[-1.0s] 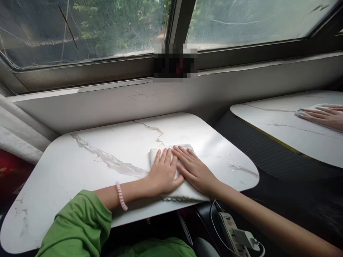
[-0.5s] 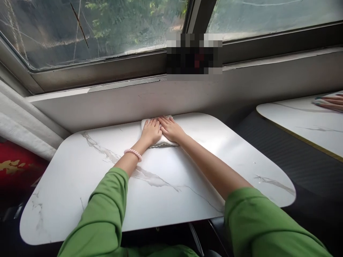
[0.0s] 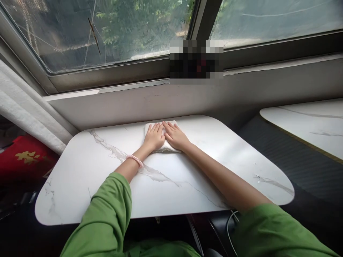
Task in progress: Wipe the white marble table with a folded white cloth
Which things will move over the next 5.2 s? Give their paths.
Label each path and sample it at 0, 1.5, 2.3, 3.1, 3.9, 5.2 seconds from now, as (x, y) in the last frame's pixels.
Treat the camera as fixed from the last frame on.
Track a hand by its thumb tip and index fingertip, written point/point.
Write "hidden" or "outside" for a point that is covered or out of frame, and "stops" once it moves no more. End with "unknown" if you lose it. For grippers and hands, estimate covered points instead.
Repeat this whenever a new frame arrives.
folded white cloth: (163, 137) (135, 135) (137, 150) (120, 181) (111, 137) (90, 190)
left hand: (162, 134)/(162, 125) (133, 130)/(134, 124) (134, 145)/(137, 136) (119, 172)/(119, 159) (109, 132)/(111, 127) (87, 182)/(91, 166)
right hand: (165, 133)/(163, 123) (135, 131)/(135, 124) (136, 145)/(137, 135) (119, 176)/(117, 158) (109, 135)/(110, 126) (80, 204)/(86, 169)

